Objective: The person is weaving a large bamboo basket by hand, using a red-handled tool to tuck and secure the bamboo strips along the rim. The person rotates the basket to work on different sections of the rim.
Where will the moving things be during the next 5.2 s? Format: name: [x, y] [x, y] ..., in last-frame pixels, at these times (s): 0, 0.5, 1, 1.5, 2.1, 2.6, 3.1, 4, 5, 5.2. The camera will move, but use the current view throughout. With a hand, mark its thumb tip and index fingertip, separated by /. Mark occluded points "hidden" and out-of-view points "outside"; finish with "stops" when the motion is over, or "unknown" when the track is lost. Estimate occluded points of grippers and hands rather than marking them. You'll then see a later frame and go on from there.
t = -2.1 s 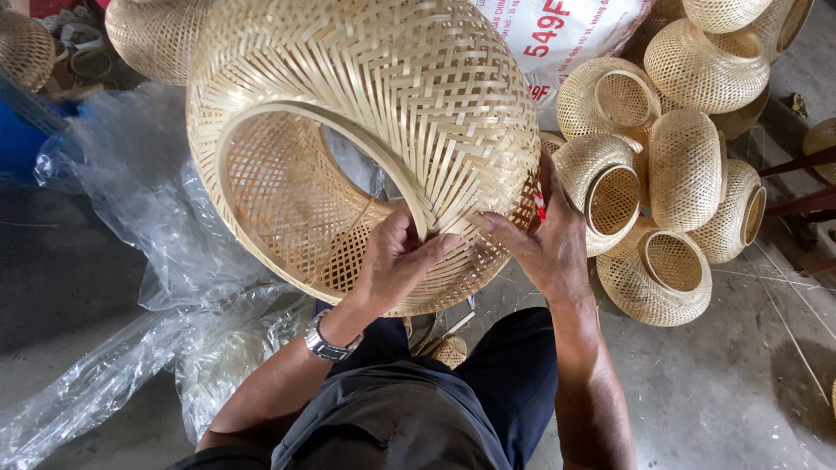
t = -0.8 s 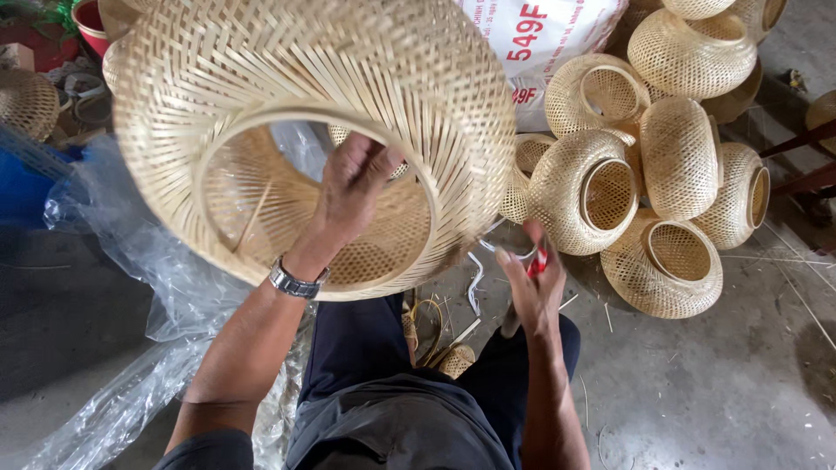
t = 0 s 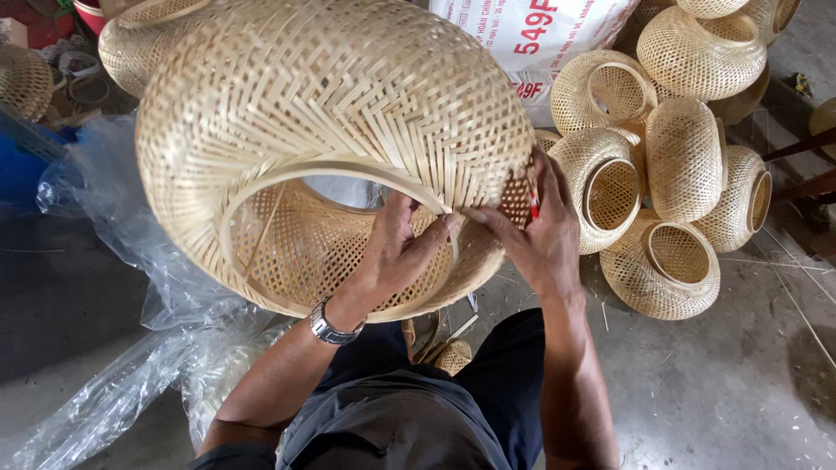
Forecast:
large woven bamboo basket: [334, 150] [314, 159] [309, 171] [327, 175] [279, 177] [273, 178] [269, 180] [271, 177] stops
red tool with blade and long dark handle: [533, 209] [500, 261] [520, 295] [519, 293] [462, 271] [461, 266] [456, 261] [460, 266] [446, 247] [445, 244]
left hand: [453, 220]/[447, 189] [443, 238]/[441, 214] [440, 233]/[432, 206] [434, 246]/[425, 203] [427, 248]/[417, 221] [435, 252]/[420, 224] [434, 251]/[416, 227] [427, 246]/[414, 218] [432, 253]/[420, 224] [430, 253]/[420, 223]
right hand: [473, 213]/[536, 146] [459, 251]/[513, 211] [513, 273]/[497, 282] [526, 286]/[517, 262] [464, 278]/[466, 265] [460, 275]/[466, 270] [454, 267]/[462, 256] [460, 279]/[463, 252] [445, 263]/[455, 227] [448, 260]/[454, 225]

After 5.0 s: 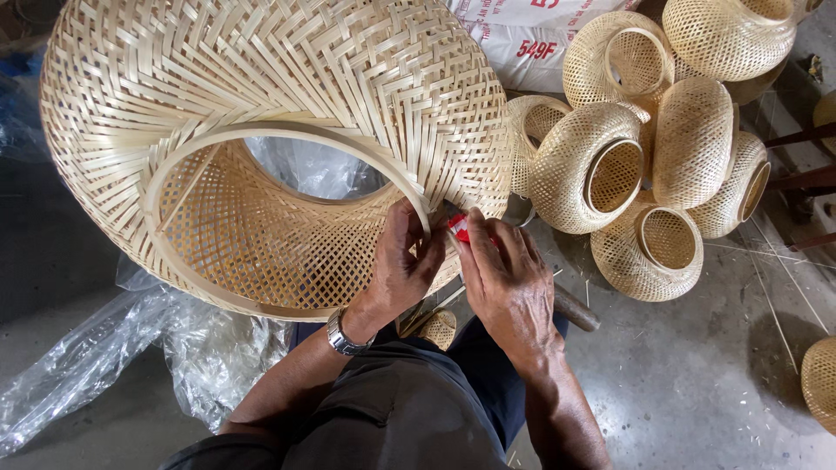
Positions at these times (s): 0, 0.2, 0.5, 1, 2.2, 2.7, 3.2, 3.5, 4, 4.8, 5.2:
large woven bamboo basket: [277, 137] [273, 138] [274, 139] [277, 140] [264, 140] [255, 137] [251, 141] [248, 142] [246, 144] [253, 158] [256, 165]
red tool with blade and long dark handle: [460, 230] [459, 227] [458, 224] [460, 219] [452, 225] [444, 243] [445, 240] [443, 236] [443, 224] [463, 224] [470, 224]
left hand: [441, 234]/[432, 202] [439, 233]/[432, 201] [441, 228]/[429, 191] [445, 229]/[428, 188] [433, 226]/[418, 184] [430, 230]/[412, 193] [444, 238]/[428, 201] [446, 233]/[429, 203] [446, 229]/[427, 200] [467, 238]/[438, 201] [482, 241]/[466, 225]
right hand: [457, 246]/[472, 209] [461, 245]/[472, 207] [474, 246]/[475, 207] [478, 250]/[477, 211] [456, 244]/[458, 216] [448, 266]/[445, 254] [444, 265]/[451, 233] [448, 263]/[458, 225] [446, 254]/[460, 216] [459, 252]/[472, 235] [467, 248]/[482, 230]

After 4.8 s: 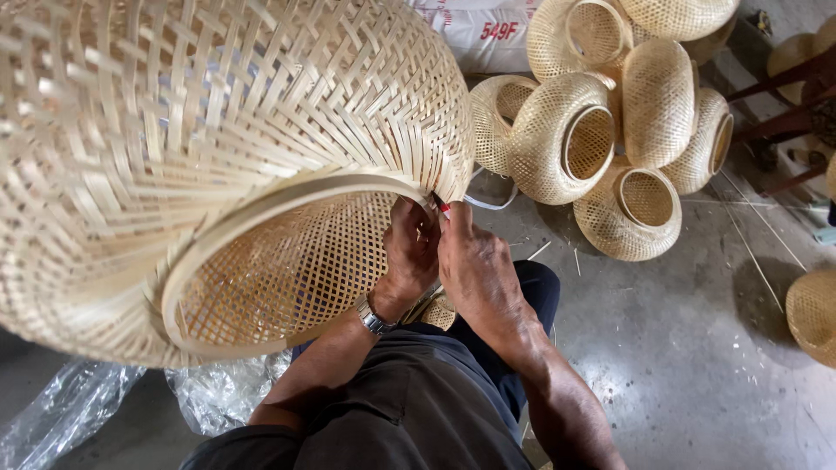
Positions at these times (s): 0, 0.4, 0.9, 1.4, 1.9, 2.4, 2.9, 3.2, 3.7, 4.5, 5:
large woven bamboo basket: [229, 163] [232, 170] [230, 158] [235, 134] [262, 133] [279, 137] [283, 139] [303, 141] [323, 141] [261, 108] [265, 112]
red tool with blade and long dark handle: [443, 206] [449, 206] [451, 203] [441, 199] [450, 210] [468, 228] [467, 231] [525, 203] [520, 201] [475, 201] [499, 174]
left hand: [449, 221]/[417, 187] [463, 223]/[447, 208] [438, 207]/[424, 190] [420, 218]/[404, 188] [403, 218]/[390, 195] [395, 211]/[385, 219] [397, 211]/[389, 214] [364, 214]/[385, 224] [304, 124]/[345, 123] [370, 160]/[377, 160] [394, 194]/[395, 192]
right hand: [442, 234]/[452, 216] [449, 229]/[461, 211] [455, 217]/[455, 204] [437, 211]/[434, 219] [447, 222]/[456, 226] [449, 231]/[464, 240] [447, 235]/[453, 231] [504, 198]/[497, 193] [479, 207]/[497, 156] [443, 197]/[461, 156] [484, 168]/[489, 135]

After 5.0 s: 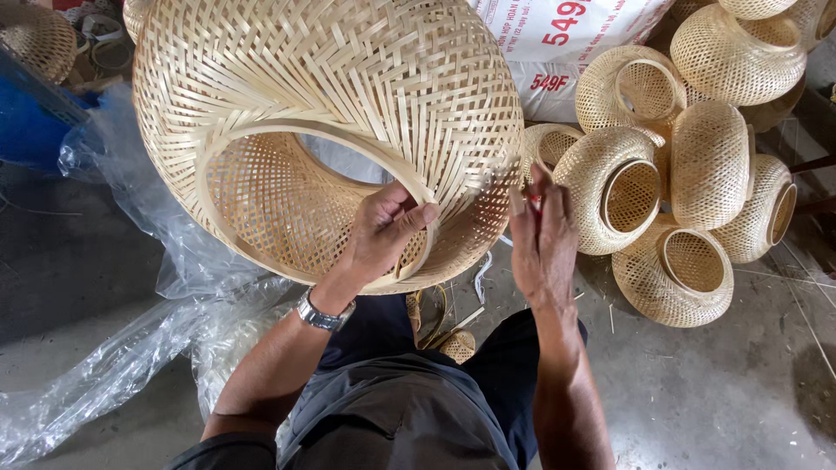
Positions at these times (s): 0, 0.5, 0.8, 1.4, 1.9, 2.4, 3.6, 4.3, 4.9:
large woven bamboo basket: [328, 128] [343, 130] [351, 132] [346, 137] [349, 137] [353, 137] [349, 134] [362, 132] [389, 146]
red tool with blade and long dark handle: [536, 205] [548, 235] [512, 252] [485, 241] [485, 236] [483, 231] [478, 235] [525, 236] [497, 219]
left hand: [433, 213]/[434, 211] [447, 206]/[449, 189] [452, 211]/[453, 202] [453, 224]/[456, 206] [456, 228]/[460, 208] [460, 227]/[463, 212] [445, 222]/[451, 206] [446, 223]/[451, 211] [453, 224]/[456, 208]
right hand: [521, 198]/[530, 168] [544, 237]/[535, 216] [509, 256]/[522, 224] [479, 258]/[498, 226] [480, 252]/[502, 225] [482, 249]/[501, 220] [474, 253]/[493, 222] [478, 229]/[484, 203] [495, 216]/[467, 199]

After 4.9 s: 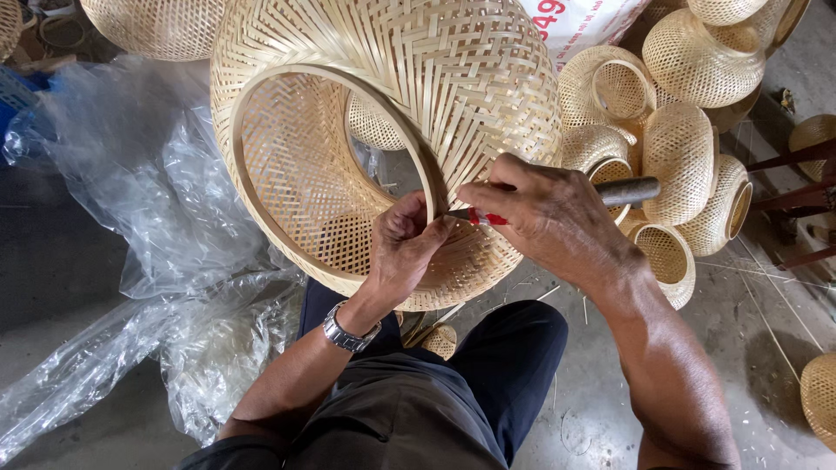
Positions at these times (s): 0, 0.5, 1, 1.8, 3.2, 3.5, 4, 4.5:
large woven bamboo basket: [385, 141] [397, 149] [400, 150] [401, 149] [429, 152] [412, 131] [344, 119] [339, 117]
red tool with blade and long dark handle: [494, 217] [481, 208] [473, 213] [473, 246] [607, 229] [564, 250] [491, 255] [549, 224]
left hand: [448, 221]/[452, 205] [458, 225]/[462, 212] [462, 230]/[464, 204] [456, 227]/[458, 194] [371, 114]/[387, 107] [434, 93]/[431, 84] [423, 138]/[429, 117] [438, 169]/[439, 154]
right hand: [492, 213]/[464, 196] [472, 222]/[471, 211] [480, 220]/[483, 216] [482, 240]/[474, 223] [548, 232]/[595, 167] [516, 246]/[573, 192] [455, 258]/[487, 209] [513, 208]/[550, 166]

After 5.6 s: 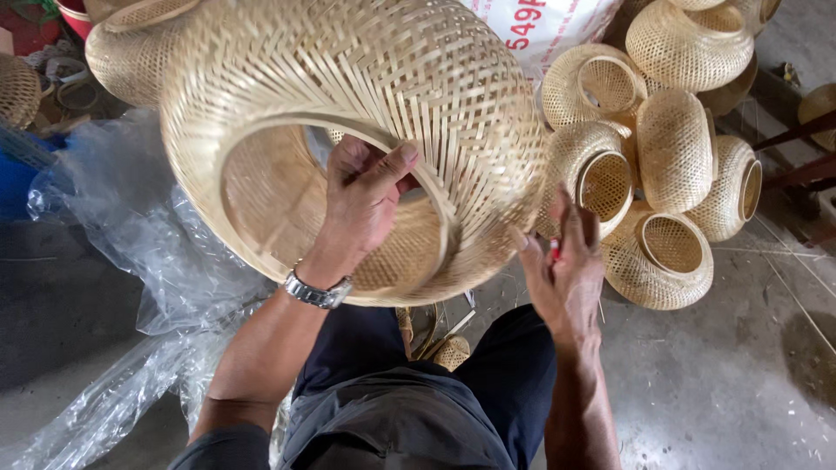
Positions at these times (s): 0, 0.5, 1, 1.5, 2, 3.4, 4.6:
large woven bamboo basket: [353, 141] [358, 150] [340, 148] [334, 148] [336, 146] [362, 153] [361, 165]
red tool with blade and long dark handle: [555, 251] [474, 221] [454, 208] [474, 208] [471, 221] [525, 202] [474, 190]
left hand: [405, 155]/[404, 149] [417, 182]/[402, 165] [404, 180]/[398, 149] [406, 178]/[397, 151] [408, 179]/[396, 162] [431, 214]/[394, 137] [417, 225]/[393, 148]
right hand: [513, 235]/[557, 187] [476, 237]/[482, 188] [452, 231]/[449, 165] [462, 224]/[434, 191] [448, 240]/[432, 199] [482, 211]/[487, 169] [457, 238]/[444, 179]

